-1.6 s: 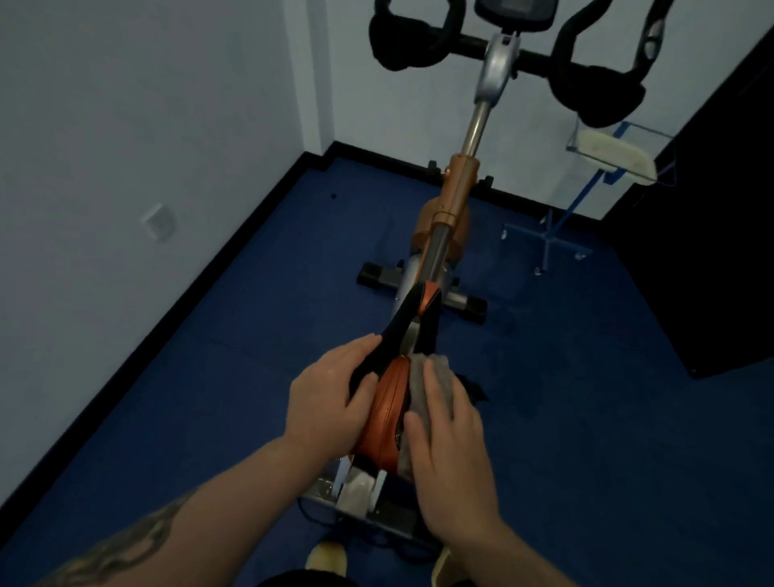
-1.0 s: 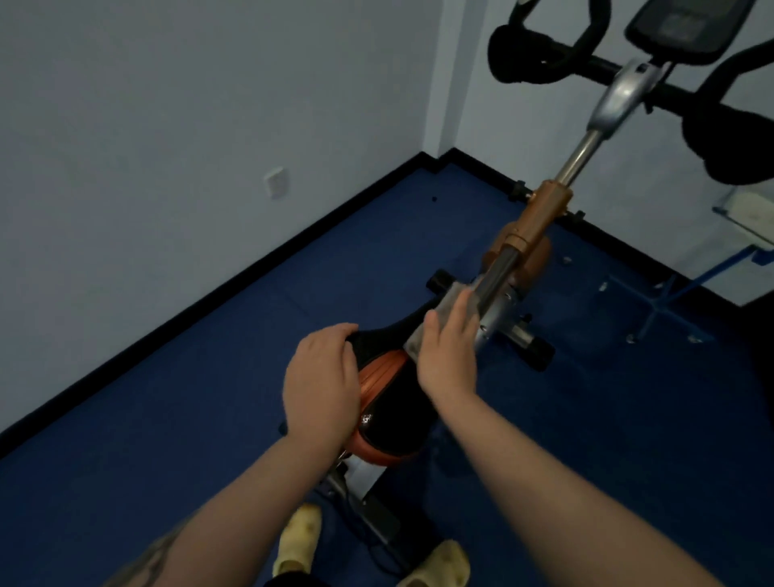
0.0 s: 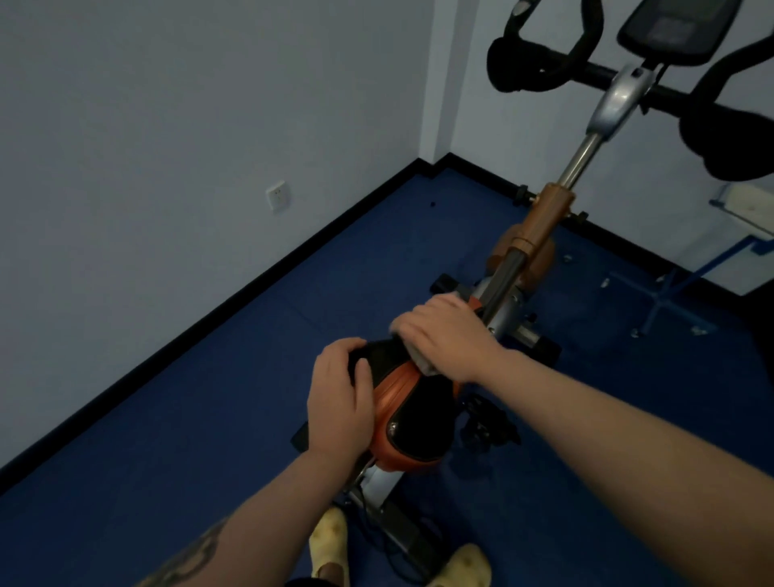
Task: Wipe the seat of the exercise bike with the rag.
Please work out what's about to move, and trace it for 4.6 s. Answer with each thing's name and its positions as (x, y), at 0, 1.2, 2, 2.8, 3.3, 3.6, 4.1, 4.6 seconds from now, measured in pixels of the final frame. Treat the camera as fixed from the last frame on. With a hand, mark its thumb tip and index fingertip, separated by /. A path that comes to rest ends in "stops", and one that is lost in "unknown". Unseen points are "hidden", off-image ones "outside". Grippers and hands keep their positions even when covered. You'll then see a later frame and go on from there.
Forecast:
gray rag: (423, 350) (343, 387) (456, 306) (435, 371) (438, 419) (448, 429) (357, 414) (398, 447)
left hand: (365, 361)/(366, 343) (392, 408)/(380, 375) (400, 355)/(416, 341) (388, 352)/(414, 334) (391, 348)/(417, 332) (394, 348)/(421, 331) (412, 362)/(450, 364) (409, 359)/(450, 366)
right hand: (405, 326)/(393, 332) (304, 385)/(316, 395) (446, 291)/(453, 319) (429, 364)/(451, 333) (422, 416)/(463, 389) (458, 433)/(482, 416) (352, 400)/(395, 445) (400, 446)/(442, 491)

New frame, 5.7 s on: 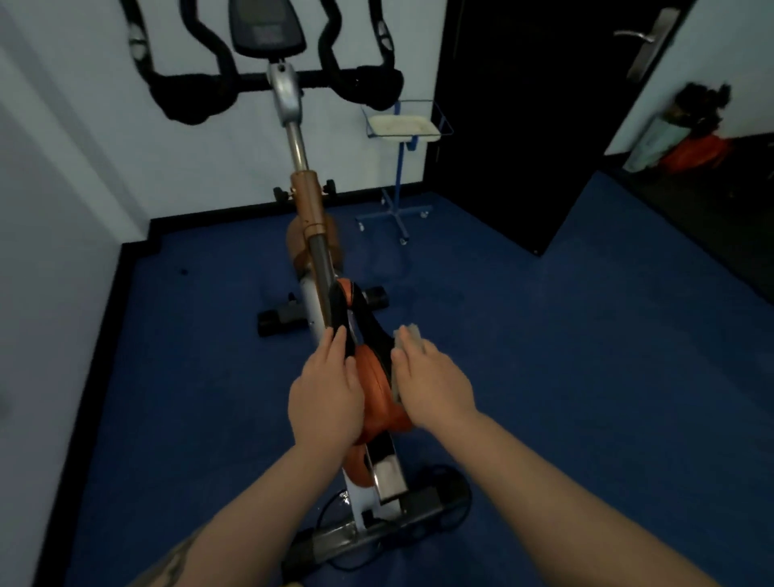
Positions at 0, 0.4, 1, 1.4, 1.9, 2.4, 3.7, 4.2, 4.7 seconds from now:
gray rag: (408, 351) (385, 349) (372, 327) (378, 332) (377, 352) (362, 321) (345, 285) (336, 310) (337, 412)
left hand: (346, 354)/(339, 322) (344, 361)/(338, 331) (341, 360)/(337, 329) (342, 360)/(336, 330) (341, 358)/(338, 332) (329, 356)/(330, 339) (316, 368)/(322, 352) (394, 365)/(292, 395) (415, 373)/(284, 441)
right hand: (396, 346)/(399, 320) (377, 360)/(369, 325) (369, 331)/(352, 304) (373, 338)/(384, 303) (375, 367)/(361, 331) (357, 326)/(369, 296) (337, 269)/(337, 278) (332, 315)/(326, 327) (312, 416)/(296, 439)

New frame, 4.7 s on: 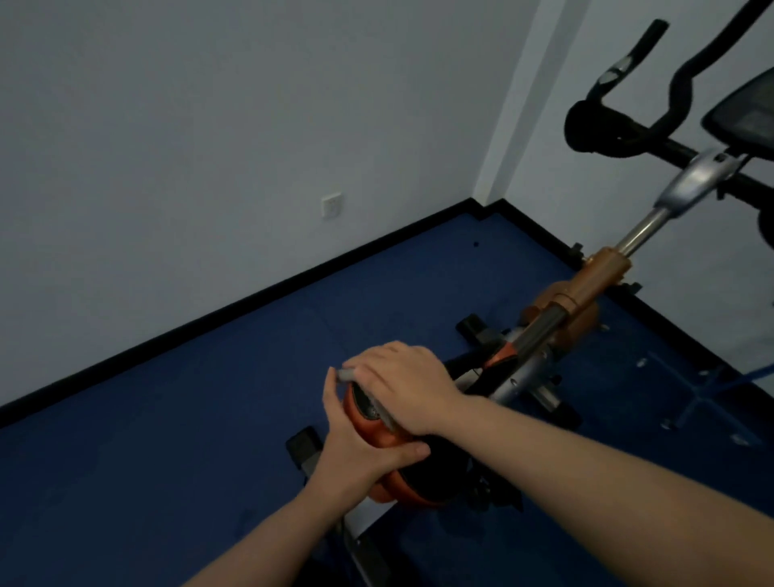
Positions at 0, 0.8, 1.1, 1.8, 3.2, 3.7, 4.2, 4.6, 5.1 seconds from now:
gray rag: (373, 395) (390, 369) (417, 374) (499, 343) (452, 422) (447, 418) (465, 392) (463, 395) (457, 407)
left hand: (433, 457)/(335, 361) (425, 455)/(370, 378) (370, 382)/(372, 360) (430, 352)/(442, 355) (410, 358)/(428, 360) (407, 358)/(424, 360) (415, 368)/(424, 364) (421, 383)/(435, 366) (421, 384)/(434, 366)
right hand: (356, 371)/(341, 371) (366, 353)/(360, 368) (405, 356)/(396, 359) (484, 336)/(479, 322) (448, 420)/(473, 418) (446, 414)/(483, 416) (457, 388)/(488, 400) (460, 391)/(487, 395) (450, 400)/(479, 405)

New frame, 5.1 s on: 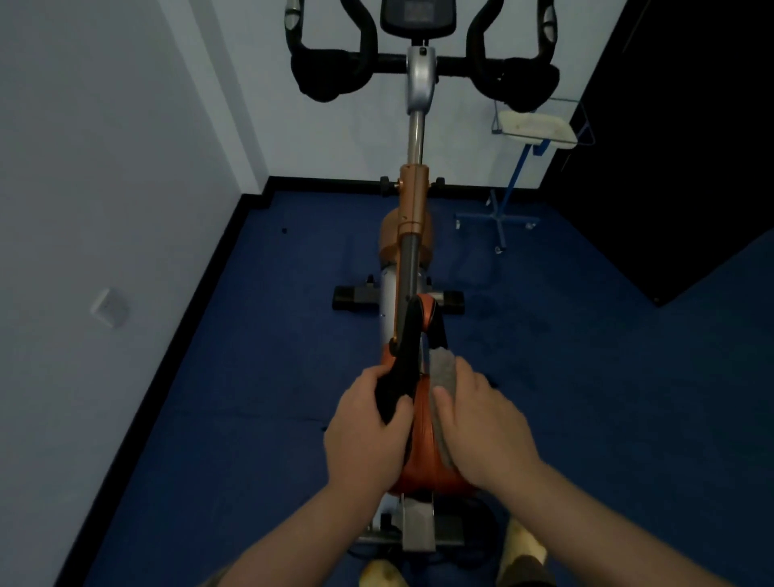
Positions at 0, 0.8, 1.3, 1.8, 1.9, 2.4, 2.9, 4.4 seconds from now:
gray rag: (443, 380) (439, 357) (446, 369) (421, 307) (409, 302) (409, 352) (391, 460) (377, 402)
left hand: (406, 394)/(400, 369) (405, 393)/(399, 369) (405, 392)/(398, 369) (379, 388)/(386, 375) (377, 388)/(381, 378) (463, 403)/(345, 456) (477, 412)/(359, 478) (485, 419)/(386, 448)
right hand: (438, 383)/(451, 361) (439, 355)/(449, 351) (444, 368)/(449, 365) (417, 297)/(424, 290) (409, 287)/(406, 289) (388, 346)/(364, 356) (374, 484)/(344, 487) (353, 413)/(336, 425)

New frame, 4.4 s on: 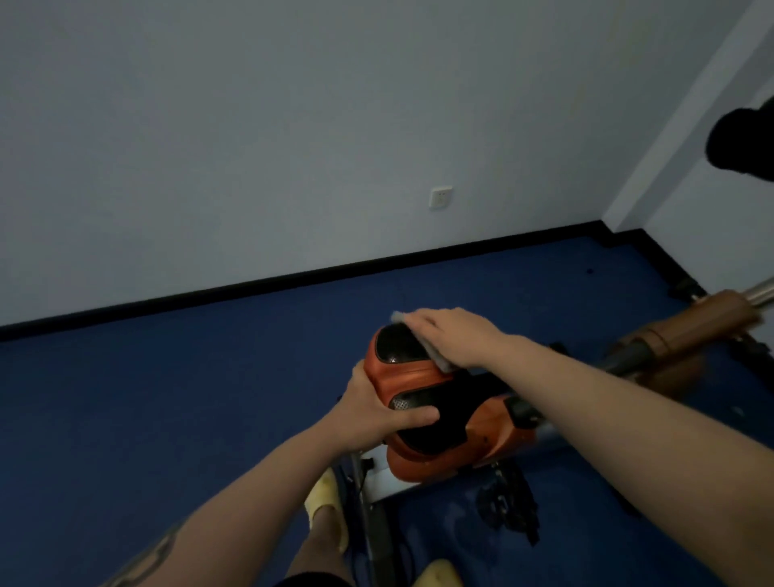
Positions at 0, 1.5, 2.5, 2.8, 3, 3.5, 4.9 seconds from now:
gray rag: (426, 340) (462, 377) (442, 377) (443, 377) (472, 374) (455, 371) (438, 379)
left hand: (440, 417)/(392, 351) (425, 314)/(446, 330) (426, 335)/(444, 329) stops
right hand: (406, 316)/(399, 320) (450, 374)/(507, 380) (423, 371)/(479, 387) (421, 373)/(478, 385) (455, 365)/(514, 382) (435, 364)/(496, 376) (420, 372)/(480, 385)

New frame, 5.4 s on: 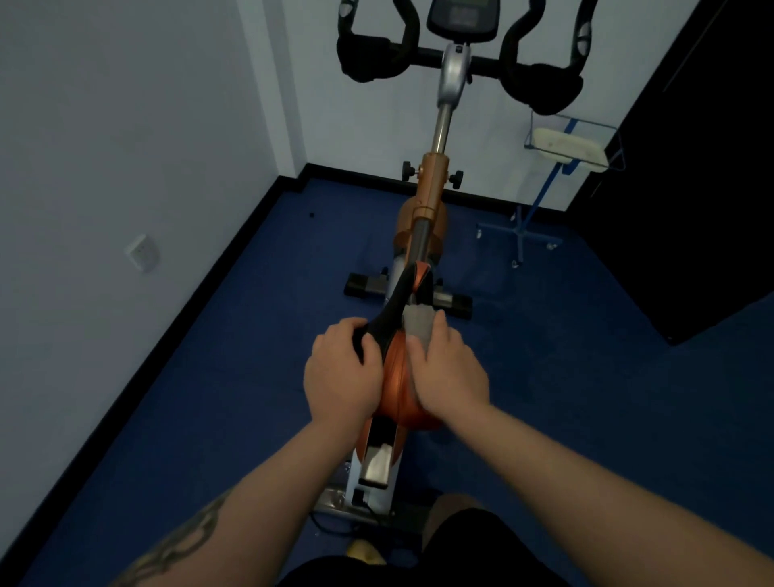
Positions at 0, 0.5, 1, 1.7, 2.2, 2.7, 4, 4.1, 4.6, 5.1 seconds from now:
gray rag: (418, 329) (431, 329) (420, 328) (419, 323) (408, 273) (389, 305) (335, 397) (363, 389) (352, 361) (369, 319)
left hand: (367, 333)/(368, 319) (366, 330)/(369, 320) (372, 316)/(371, 322) (371, 317)/(369, 322) (365, 316)/(367, 321) (336, 345)/(332, 337) (445, 360)/(381, 370) (446, 359)/(384, 366) (447, 363)/(389, 358) (332, 355)/(327, 344)
right hand: (415, 332)/(439, 313) (429, 326)/(434, 328) (413, 332)/(435, 309) (410, 330)/(435, 298) (379, 282)/(379, 286) (381, 309)/(361, 316) (362, 425)/(358, 432) (340, 417)/(348, 426) (321, 366)/(308, 383) (367, 321)/(343, 324)

